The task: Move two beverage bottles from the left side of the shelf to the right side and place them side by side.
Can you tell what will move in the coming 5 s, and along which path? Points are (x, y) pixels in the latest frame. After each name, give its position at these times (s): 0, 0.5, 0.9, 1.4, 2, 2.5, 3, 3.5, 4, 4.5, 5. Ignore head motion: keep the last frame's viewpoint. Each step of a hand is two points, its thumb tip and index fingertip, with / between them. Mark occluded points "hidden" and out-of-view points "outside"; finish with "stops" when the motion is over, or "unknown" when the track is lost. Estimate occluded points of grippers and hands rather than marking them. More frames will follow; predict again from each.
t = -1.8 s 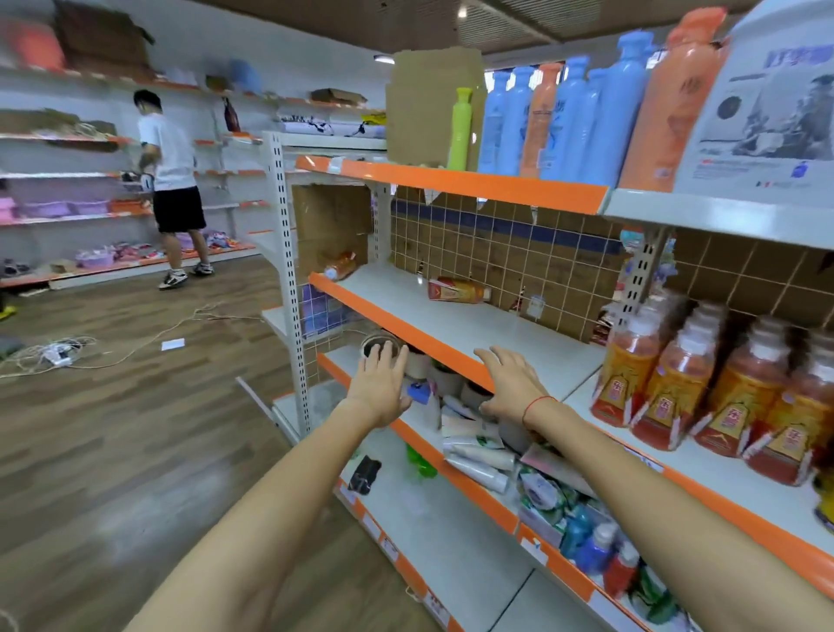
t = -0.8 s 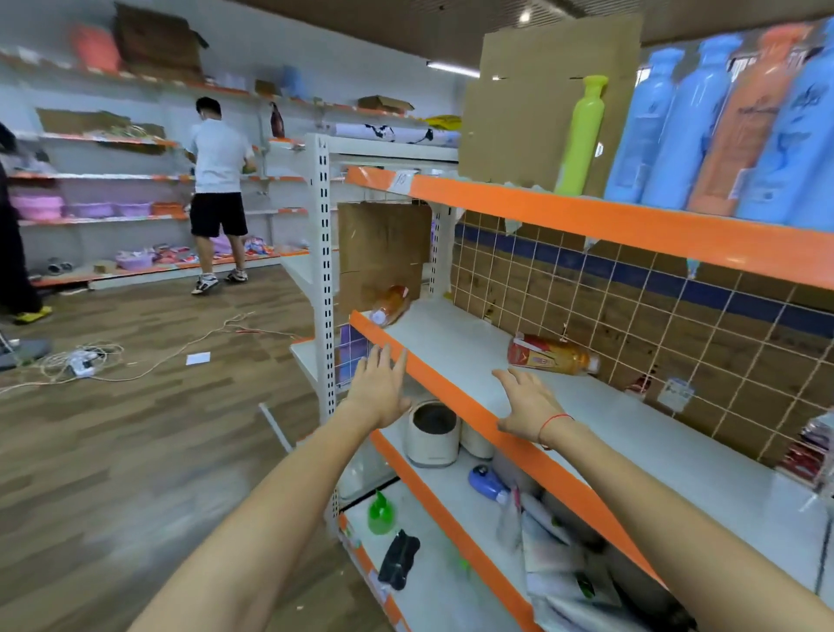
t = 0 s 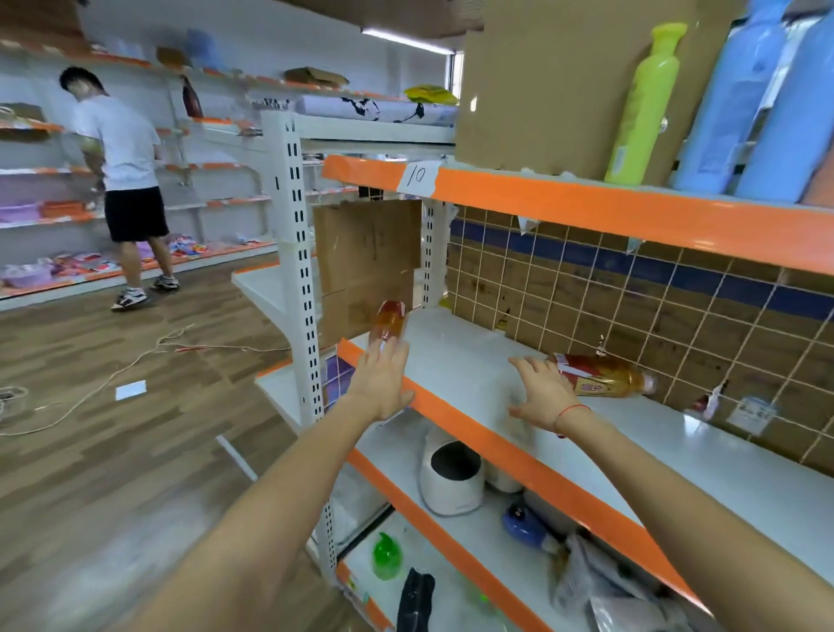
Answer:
orange drink bottle with white cap: (387, 324) (387, 324) (390, 323) (404, 319) (446, 337) (457, 339) stops
orange drink bottle with white cap: (601, 377) (601, 377) (601, 377) (601, 377) (597, 377) (551, 384) (555, 382) (541, 379) (524, 346) (508, 356) (512, 359)
left hand: (412, 388)/(402, 335) (409, 365)/(393, 326) (404, 354)/(383, 332) (405, 305)/(390, 290) (450, 304)/(450, 292) (468, 306)/(463, 290) (460, 307)/(458, 292) (460, 308)/(452, 291) (459, 308)/(451, 291) (458, 316)/(455, 295) (460, 372)/(454, 331)
right hand: (510, 404)/(511, 355) (495, 384)/(495, 340) (491, 381)/(494, 339) (517, 361)/(523, 327) (567, 385)/(558, 353) (563, 374)/(534, 366) (552, 358)/(582, 362) (538, 359)/(543, 359) (506, 342)/(535, 337) (483, 363)/(525, 327) (496, 389)/(512, 336)

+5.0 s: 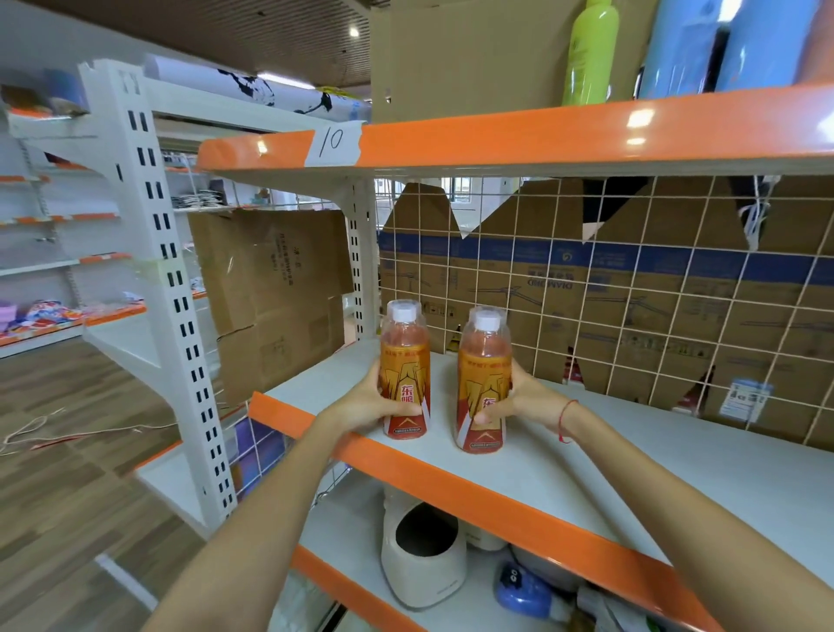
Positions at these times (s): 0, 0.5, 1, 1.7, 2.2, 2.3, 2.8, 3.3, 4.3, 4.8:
orange drink bottle with white cap: (405, 371) (404, 378) (474, 383) (630, 476) outside outside hidden hidden outside outside
orange drink bottle with white cap: (483, 382) (497, 383) (577, 388) outside hidden hidden hidden hidden hidden hidden
left hand: (420, 410)/(404, 358) (423, 416)/(398, 357) (499, 428)/(467, 357) (663, 562)/(609, 434) outside outside unknown
right hand: (473, 425)/(477, 352) (479, 426)/(498, 368) (560, 439)/(574, 368) (828, 613)/outside unknown

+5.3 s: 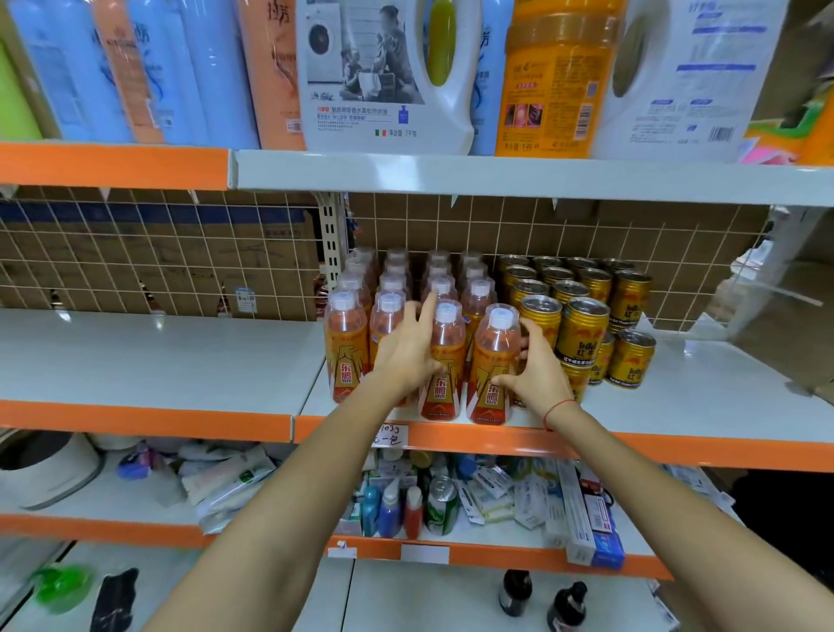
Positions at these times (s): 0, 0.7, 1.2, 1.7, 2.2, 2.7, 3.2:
orange drink bottle with white cap: (494, 366) (488, 364) (485, 359) (479, 354) stops
left hand: (442, 365)/(434, 286) (448, 358)/(458, 287) (444, 348)/(454, 282) (444, 349)/(452, 282) (443, 352)/(452, 285) (443, 350)/(454, 281) (446, 342)/(458, 278)
right hand: (488, 378)/(519, 315) (491, 369)/(483, 297) (485, 360)/(478, 292) (477, 354)/(473, 286) (478, 354)/(472, 286) (478, 353)/(474, 285) (480, 355)/(487, 287)

